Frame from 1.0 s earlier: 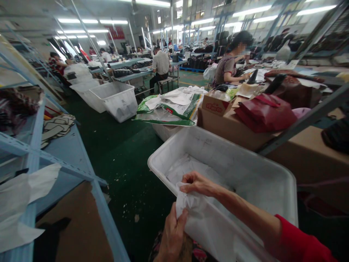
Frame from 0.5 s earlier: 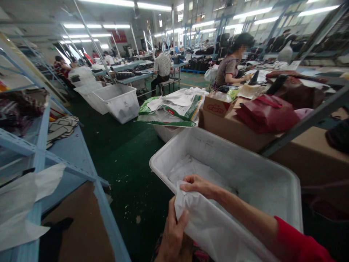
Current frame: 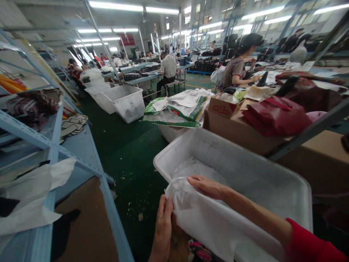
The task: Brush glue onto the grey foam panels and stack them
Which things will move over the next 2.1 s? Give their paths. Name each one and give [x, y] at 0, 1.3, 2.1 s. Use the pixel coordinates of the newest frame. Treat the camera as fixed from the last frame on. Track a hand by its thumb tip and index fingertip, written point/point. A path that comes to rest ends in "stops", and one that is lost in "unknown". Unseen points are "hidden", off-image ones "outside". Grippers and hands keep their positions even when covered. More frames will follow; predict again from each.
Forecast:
white fabric bundle with a tan piece: [199, 221] [121, 204] [99, 154]
left hand: [170, 198]/[171, 198] [96, 209]/[103, 209] [90, 152]/[89, 157]
right hand: [186, 182]/[188, 191] [123, 207]/[109, 204] [107, 141]/[109, 142]

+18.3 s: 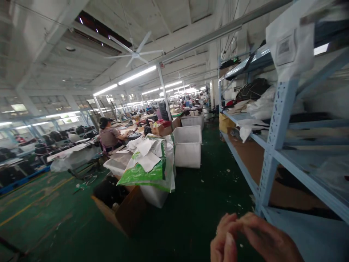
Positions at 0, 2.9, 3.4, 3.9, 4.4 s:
left hand: [228, 217]/[235, 208] [197, 112]/[197, 113] [196, 107]/[196, 107] [187, 107]/[187, 109] [180, 108]/[178, 110]
right hand: [233, 211]/[234, 215] [205, 113]/[206, 114] [196, 106]/[196, 108] [187, 108]/[188, 108] [180, 107]/[180, 108]

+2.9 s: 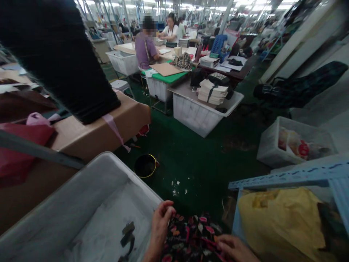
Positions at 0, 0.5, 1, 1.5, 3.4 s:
left hand: [174, 208]/[173, 205] [210, 115]/[208, 115] [182, 82]/[178, 87] [162, 67]/[156, 71] [85, 60]/[86, 64]
right hand: [221, 247]/[220, 253] [210, 115]/[206, 120] [181, 84]/[183, 87] [161, 61]/[163, 66] [102, 68]/[103, 71]

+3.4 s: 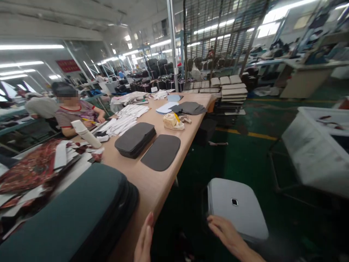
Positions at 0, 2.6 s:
right hand: [212, 226]/[209, 229] [194, 141]/[192, 143]

